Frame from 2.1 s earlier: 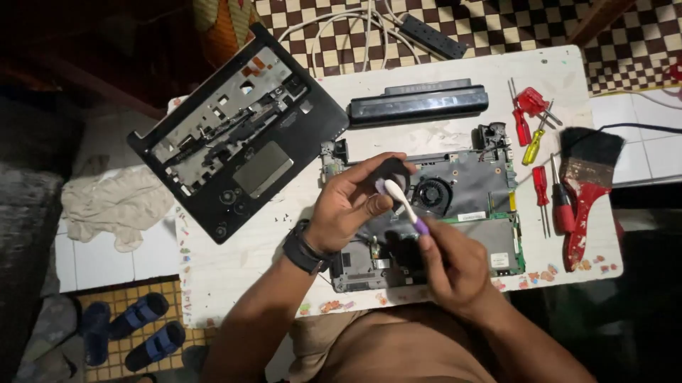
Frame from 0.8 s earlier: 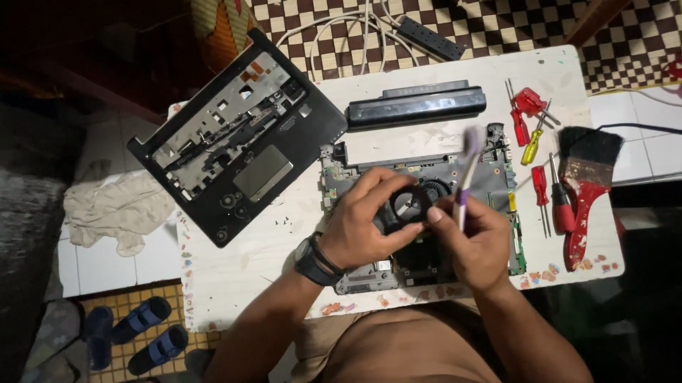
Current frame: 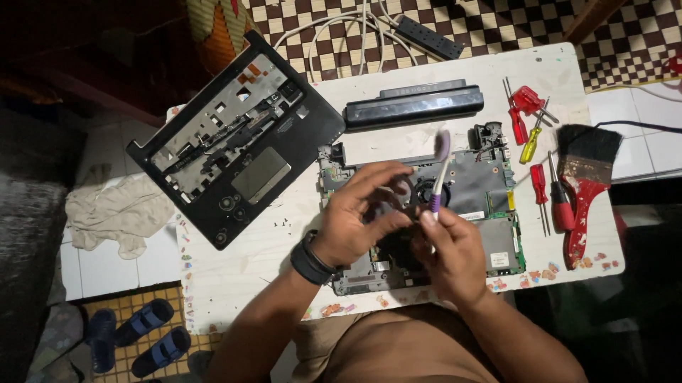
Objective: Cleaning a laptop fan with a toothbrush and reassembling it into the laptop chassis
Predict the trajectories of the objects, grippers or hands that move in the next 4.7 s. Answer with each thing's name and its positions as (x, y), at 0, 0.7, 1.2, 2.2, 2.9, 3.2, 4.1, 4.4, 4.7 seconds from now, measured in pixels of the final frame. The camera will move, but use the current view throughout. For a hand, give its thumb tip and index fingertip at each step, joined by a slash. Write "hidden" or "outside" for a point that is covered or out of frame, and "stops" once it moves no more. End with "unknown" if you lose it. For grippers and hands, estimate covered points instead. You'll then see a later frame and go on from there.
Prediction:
white and purple toothbrush: (438, 189) (415, 218) (417, 219) (435, 210) (421, 220) (415, 223) (411, 216) (406, 224) (414, 211)
black fan cover plate with round hole: (396, 198) (399, 185) (401, 186) (389, 181) (386, 179) (392, 184) (393, 188) (386, 184) (376, 177)
left hand: (407, 218)/(404, 165) (395, 209)/(408, 172) (401, 209)/(409, 170) (383, 190)/(397, 152) (379, 196)/(391, 158) (380, 199)/(406, 172) (383, 198)/(406, 185) (375, 192)/(396, 168) (363, 182)/(387, 158)
right hand: (427, 216)/(410, 215) (425, 246)/(414, 225) (424, 242)/(415, 231) (442, 233)/(437, 217) (431, 250)/(427, 229) (426, 249)/(424, 225) (422, 242)/(417, 225) (416, 248)/(413, 226) (421, 234)/(419, 217)

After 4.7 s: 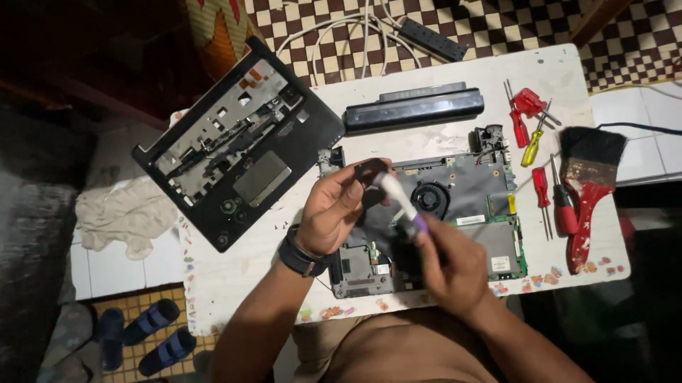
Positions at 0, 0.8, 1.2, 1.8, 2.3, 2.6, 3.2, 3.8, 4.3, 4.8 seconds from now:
white and purple toothbrush: (412, 214) (418, 206) (414, 203) (432, 203) (410, 218) (419, 206) (405, 223) (421, 210) (412, 209) (410, 212)
black fan cover plate with round hole: (373, 180) (382, 191) (384, 190) (383, 188) (370, 177) (370, 177) (365, 181) (381, 186) stops
left hand: (360, 185)/(384, 161) (368, 194)/(394, 177) (373, 189)/(396, 168) (372, 189)/(395, 168) (356, 183)/(383, 162) (357, 182)/(379, 157) (364, 187)/(372, 164) (356, 179)/(386, 156) (385, 199)/(391, 157) (371, 189)/(398, 165)
right hand: (420, 237)/(418, 220) (422, 227)/(416, 212) (416, 232)/(410, 216) (432, 224)/(427, 213) (415, 239)/(413, 223) (427, 230)/(420, 213) (414, 245)/(409, 225) (425, 230)/(421, 214) (416, 228)/(413, 213) (416, 234)/(412, 217)

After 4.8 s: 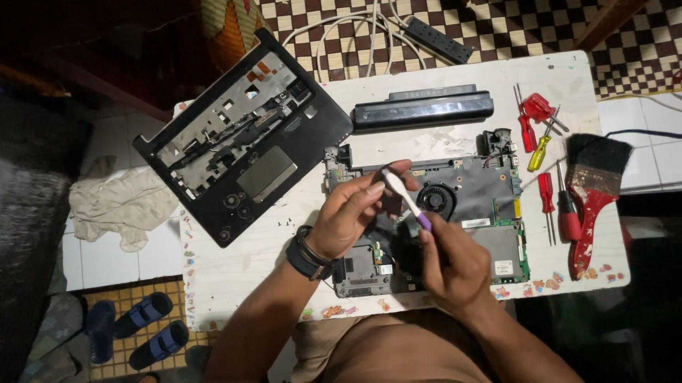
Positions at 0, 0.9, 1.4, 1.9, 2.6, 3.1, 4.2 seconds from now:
white and purple toothbrush: (418, 213) (413, 216) (425, 213) (445, 198) (479, 210) (469, 218) (447, 187)
black fan cover plate with round hole: (390, 188) (393, 185) (392, 191) (388, 189) (251, 184) (258, 252) (264, 254)
left hand: (380, 188)/(407, 165) (368, 177)/(414, 176) (365, 172)/(418, 187) (359, 169)/(409, 180) (200, 176)/(281, 163) (246, 233)/(278, 232) (255, 251)/(238, 241)
right hand: (423, 235)/(420, 218) (420, 238)/(416, 220) (432, 233)/(426, 219) (446, 219)/(441, 208) (482, 236)/(482, 216) (474, 241)/(467, 232) (430, 218)/(452, 192)

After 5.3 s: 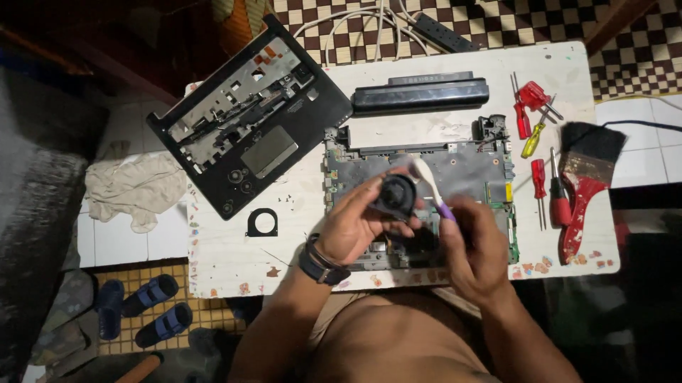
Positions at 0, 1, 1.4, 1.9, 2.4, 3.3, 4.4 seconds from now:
white and purple toothbrush: (440, 203) (422, 201) (424, 211) (430, 198) (402, 219) (412, 187) (420, 196)
black laptop cooling fan: (395, 196) (389, 183) (379, 170) (384, 172) (374, 160) (385, 169) (380, 167)
left hand: (374, 187)/(407, 171) (376, 169)/(403, 155) (359, 162)/(385, 138) (366, 166)/(391, 143) (354, 161)/(379, 134) (365, 169)/(395, 145) (358, 167)/(387, 146)
right hand: (450, 220)/(448, 200) (433, 223)/(432, 217) (442, 237)/(436, 236) (445, 224)/(441, 219) (409, 240)/(406, 232) (417, 206)/(416, 202) (425, 216)/(426, 210)

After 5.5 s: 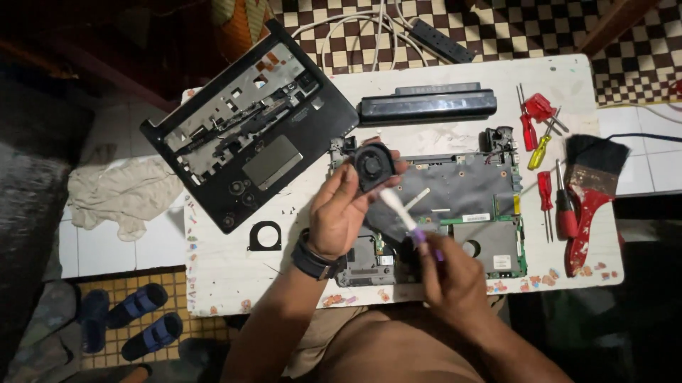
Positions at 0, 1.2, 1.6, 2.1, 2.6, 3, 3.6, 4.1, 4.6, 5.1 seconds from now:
white and purple toothbrush: (413, 229) (419, 201) (418, 201) (433, 208) (429, 202) (421, 214) (450, 191) (441, 197) (445, 199) (455, 199)
black laptop cooling fan: (373, 167) (376, 164) (390, 181) (395, 179) (389, 176) (395, 180) (399, 179) (403, 183) (406, 184) (387, 175)
left hand: (355, 172)/(377, 144) (356, 171)/(379, 144) (372, 182)/(401, 165) (375, 182)/(395, 160) (367, 180)/(391, 149) (377, 187)/(401, 159) (388, 193)/(395, 152) (397, 201)/(404, 160) (397, 207)/(392, 163) (367, 183)/(375, 143)
right hand: (426, 251)/(421, 243) (425, 223)/(422, 216) (426, 222)/(422, 215) (441, 229)/(438, 224) (437, 223)/(434, 218) (428, 232)/(424, 226) (452, 218)/(449, 217) (449, 215)/(444, 209) (451, 216)/(447, 213) (461, 216)/(456, 207)

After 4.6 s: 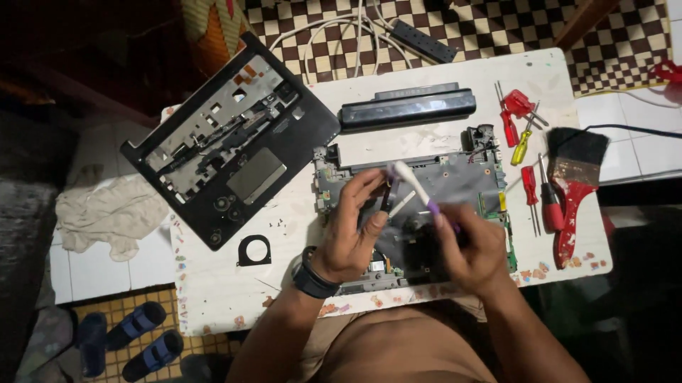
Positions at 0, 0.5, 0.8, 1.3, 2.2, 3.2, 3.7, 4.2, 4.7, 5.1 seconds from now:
white and purple toothbrush: (429, 203) (440, 202) (413, 216) (403, 233) (424, 206) (413, 218) (407, 222) (419, 206) (421, 206) (413, 217)
black laptop cooling fan: (388, 191) (369, 184) (364, 194) (359, 196) (358, 197) (365, 190) (357, 181) (357, 183) stops
left hand: (381, 215)/(373, 171) (349, 193)/(355, 152) (343, 183)/(361, 160) (345, 181)/(366, 164) (346, 179)/(369, 164) (356, 182)/(356, 174) (346, 178)/(343, 171) (352, 179)/(351, 173) (357, 185)/(351, 171) (359, 187)/(352, 171)
right hand: (436, 219)/(433, 217) (446, 219)/(440, 210) (422, 233)/(417, 222) (415, 245)/(410, 238) (435, 222)/(430, 217) (425, 235)/(425, 231) (416, 238)/(415, 232) (429, 224)/(428, 220) (430, 223)/(429, 223) (422, 229)/(419, 228)

